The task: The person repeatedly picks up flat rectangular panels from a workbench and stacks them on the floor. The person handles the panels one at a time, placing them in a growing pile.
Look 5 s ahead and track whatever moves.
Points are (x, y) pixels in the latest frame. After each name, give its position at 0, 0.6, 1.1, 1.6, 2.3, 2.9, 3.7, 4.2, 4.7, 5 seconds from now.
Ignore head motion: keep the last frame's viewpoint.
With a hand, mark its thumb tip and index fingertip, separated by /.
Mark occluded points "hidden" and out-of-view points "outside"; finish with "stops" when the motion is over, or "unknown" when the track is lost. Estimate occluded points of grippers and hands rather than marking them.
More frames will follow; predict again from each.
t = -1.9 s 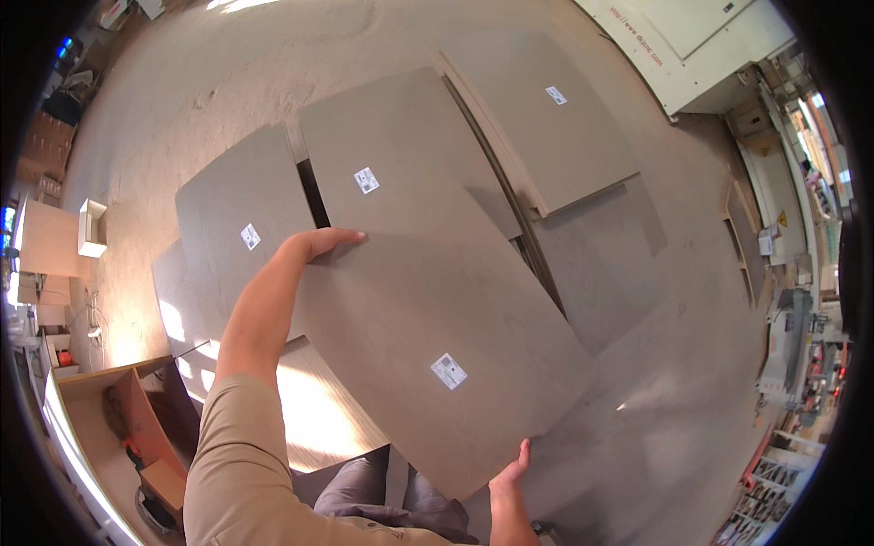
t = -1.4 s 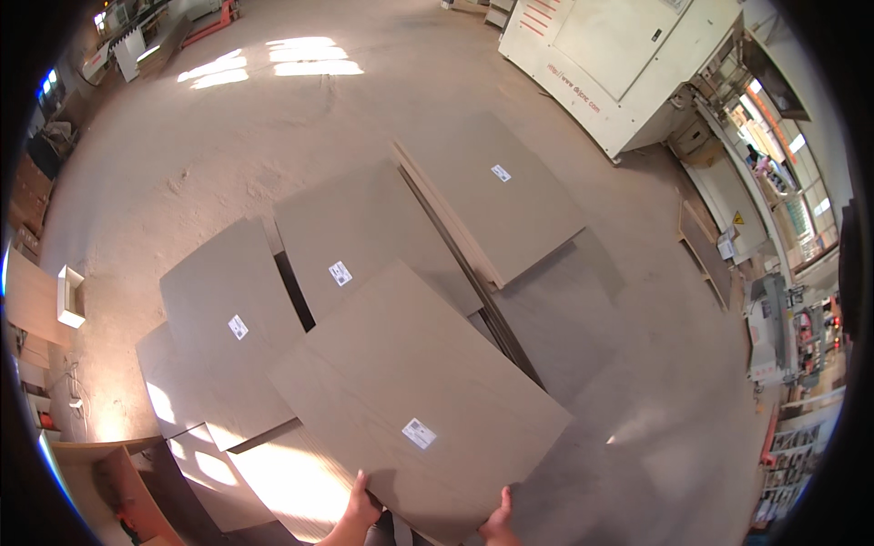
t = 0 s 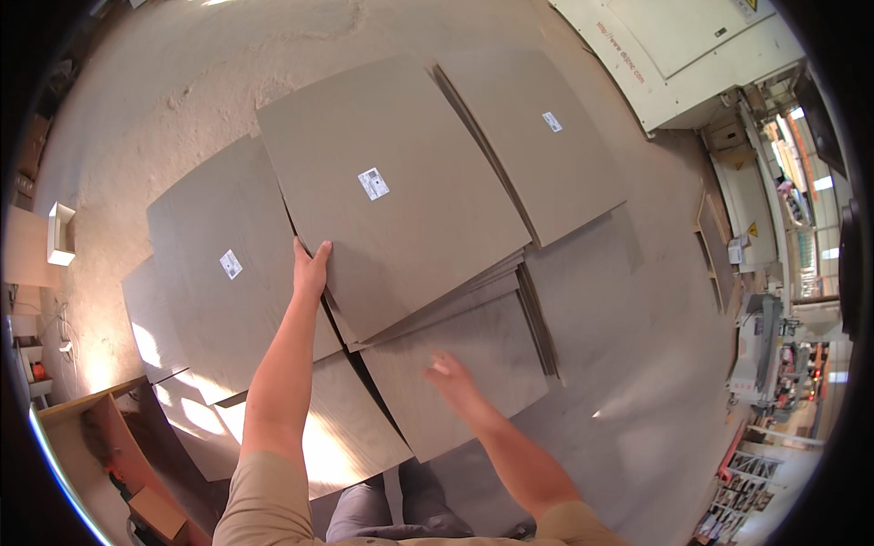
grey-brown wood-grain panel with label: (389, 191) (391, 214) (372, 201) (374, 191) (395, 217) (409, 224) (409, 215) (408, 187) stops
left hand: (327, 242)/(299, 238) (296, 237)/(276, 228) (264, 251)/(252, 230) (267, 249)/(259, 228) (300, 245)/(315, 245) (304, 256)/(313, 257) (312, 246)/(287, 244) (358, 234)/(356, 231) (379, 459)/(375, 450) outside
right hand: (427, 358)/(436, 344) (488, 301)/(501, 295) (489, 280)/(501, 274) (479, 218)/(509, 198) (474, 163)/(495, 164) (485, 179)/(508, 181) (478, 174)/(499, 169) (508, 174)/(523, 173) (493, 357)/(485, 333) (336, 430)/(325, 417)

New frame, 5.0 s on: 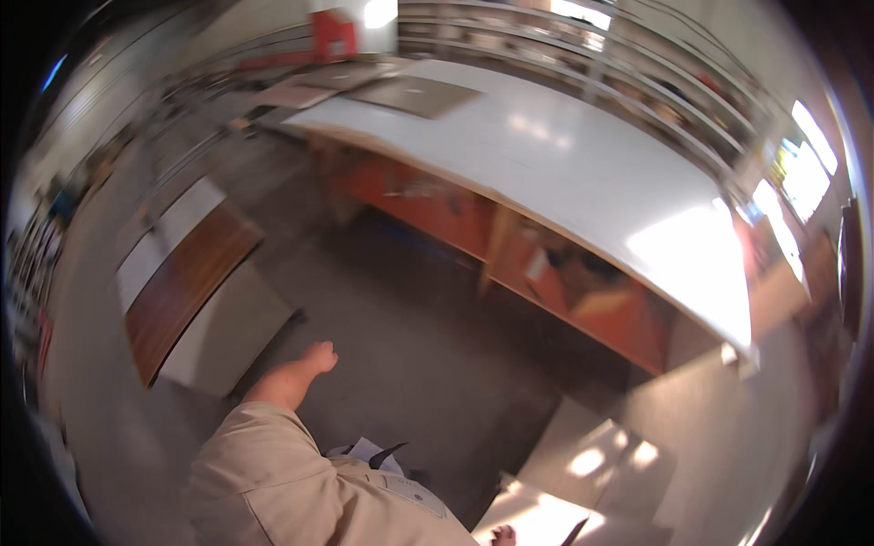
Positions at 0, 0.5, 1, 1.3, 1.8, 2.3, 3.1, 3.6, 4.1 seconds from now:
grey-brown wood-grain panel with label: (341, 76) (341, 76) (341, 76) (341, 76) (365, 66) (383, 74) (419, 94) hidden hidden
grey-brown wood-grain panel with label: hidden hidden (291, 58) (291, 58) (291, 58) (342, 64) (375, 76) (401, 97) (385, 73)
left hand: (337, 359)/(333, 356) (361, 387)/(354, 393) (327, 269)/(332, 273) (293, 194)/(295, 197) (312, 125)/(314, 125) (323, 100)/(323, 96) (388, 113)/(400, 109) (363, 93)/(366, 92) (350, 95)/(357, 95)
right hand: (501, 527)/(508, 520) (515, 398)/(513, 396) (420, 186)/(415, 180) (388, 155)/(381, 149) (375, 109)/(380, 96) (401, 120)/(408, 114) (460, 109)/(469, 112) (445, 112)/(466, 122) (461, 116)/(475, 126)

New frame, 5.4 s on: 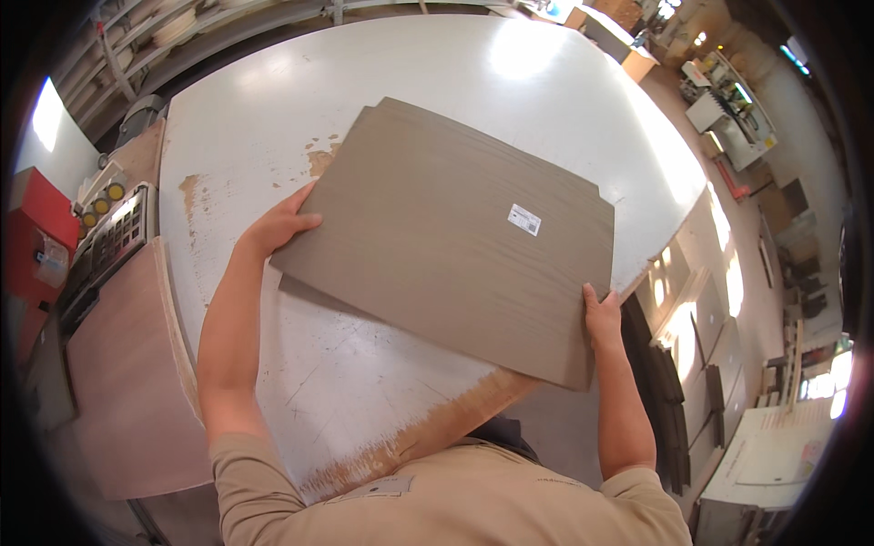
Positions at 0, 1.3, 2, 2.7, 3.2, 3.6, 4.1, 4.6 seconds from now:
grey-brown wood-grain panel with label: (457, 232) (560, 205) (560, 211) (523, 209) (279, 494) (279, 494) (279, 494) hidden
grey-brown wood-grain panel with label: hidden (135, 302) (135, 302) (135, 302) (127, 355) (192, 394) (197, 450) (528, 280)
left hand: (316, 221)/(320, 185) (455, 200)/(421, 174) (482, 248)/(440, 219) (259, 329)/(257, 321) (218, 352)/(230, 341) (265, 470)/(264, 449) (294, 524)/(283, 501) (430, 390)/(432, 361)
right hand: (585, 284)/(600, 285) (601, 211)/(606, 200) (592, 189)/(587, 179) (601, 195)/(612, 171) (279, 218)/(240, 197) (234, 199)/(249, 204) (305, 246)/(321, 230) (605, 226)/(615, 218)

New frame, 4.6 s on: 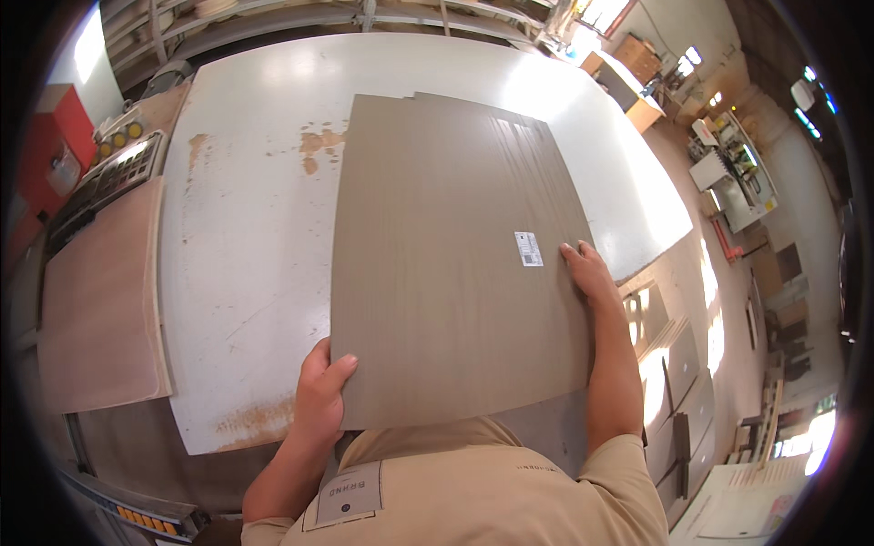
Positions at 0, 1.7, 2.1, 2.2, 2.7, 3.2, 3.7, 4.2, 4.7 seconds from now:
grey-brown wood-grain panel with label: (451, 259) (501, 220) (506, 223) (485, 230) (485, 230) (485, 230) (485, 230) hidden hidden
grey-brown wood-grain panel with label: hidden hidden hidden hidden (208, 261) (213, 295) (277, 276) (470, 273) (521, 211)
left hand: (348, 358)/(360, 335) (443, 266)/(425, 234) (271, 296)/(282, 279) (209, 305)/(220, 287) (169, 254)/(177, 248) (207, 407)/(213, 389) (222, 422)/(214, 367) (386, 337)/(371, 272) (427, 284)/(407, 264)
right hand: (564, 246)/(579, 243) (588, 226)/(581, 220) (594, 223)/(606, 206) (573, 202)/(581, 179) (411, 146)/(401, 135) (234, 158)/(245, 150) (420, 167)/(434, 153) (598, 251)/(608, 242) (590, 257)/(586, 247)

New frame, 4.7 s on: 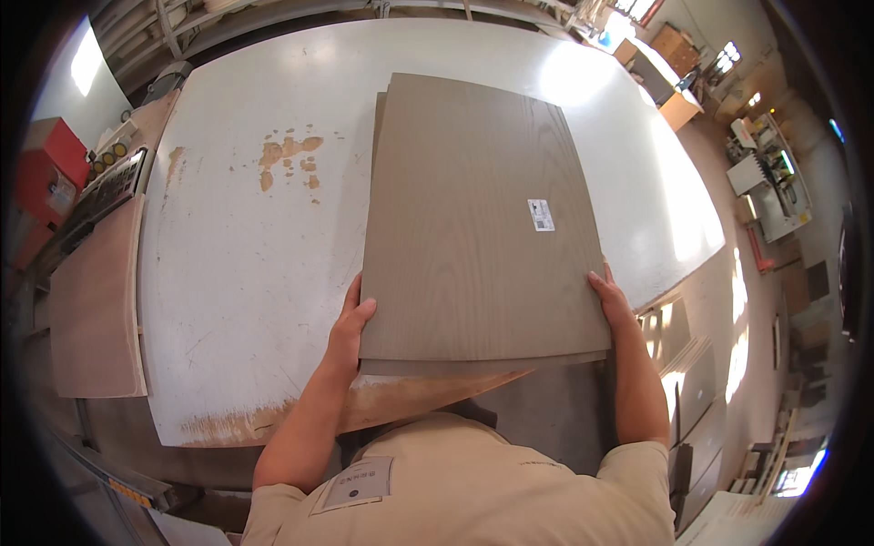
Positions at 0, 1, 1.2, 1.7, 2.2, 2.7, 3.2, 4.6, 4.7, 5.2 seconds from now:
grey-brown wood-grain panel with label: (478, 225) (537, 400) (527, 463) (529, 450) (636, 450) (700, 430) (698, 428) (717, 384) stops
left hand: (372, 303)/(364, 276) (320, 427)/(342, 390) (332, 468)/(351, 429) (368, 441)/(375, 420) (556, 433)/(547, 418) (665, 384)/(655, 384) (673, 381)/(663, 386) (687, 362)/(678, 356) (687, 361)/(676, 355) (689, 369)/(675, 361)
right hand: (592, 274)/(592, 259) (577, 394)/(575, 357) (580, 421)/(558, 401) (529, 433)/(513, 416) (597, 470)/(583, 458) (659, 475)/(650, 466) (666, 464)/(654, 457) (685, 418)/(692, 417) (685, 418)/(692, 417) (682, 425)/(691, 422)

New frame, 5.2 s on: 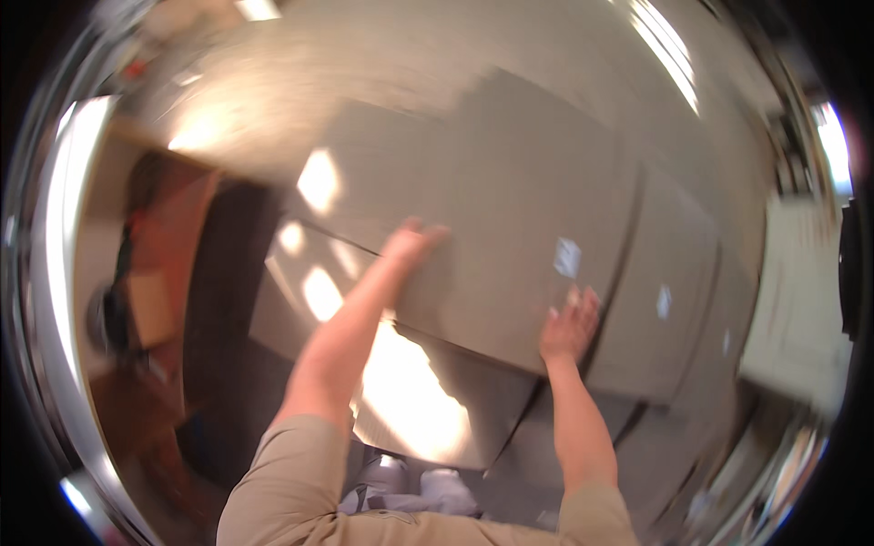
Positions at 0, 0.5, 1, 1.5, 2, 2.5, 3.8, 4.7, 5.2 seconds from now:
grey-brown wood-grain panel with label: hidden hidden hidden hidden hidden hidden outside outside (135, 539)
left hand: (442, 228)/(413, 225) (346, 466)/(346, 460) (340, 518)/(345, 515) (355, 544)/(358, 542) outside outside outside (165, 539)/(159, 534) (167, 543)/(159, 536)
right hand: (553, 311)/(576, 287) (548, 255)/(556, 235) (322, 423)/(308, 399) (215, 542)/(201, 545) outside outside (155, 533)/(144, 531) (127, 495)/(115, 487) (117, 478)/(112, 466)

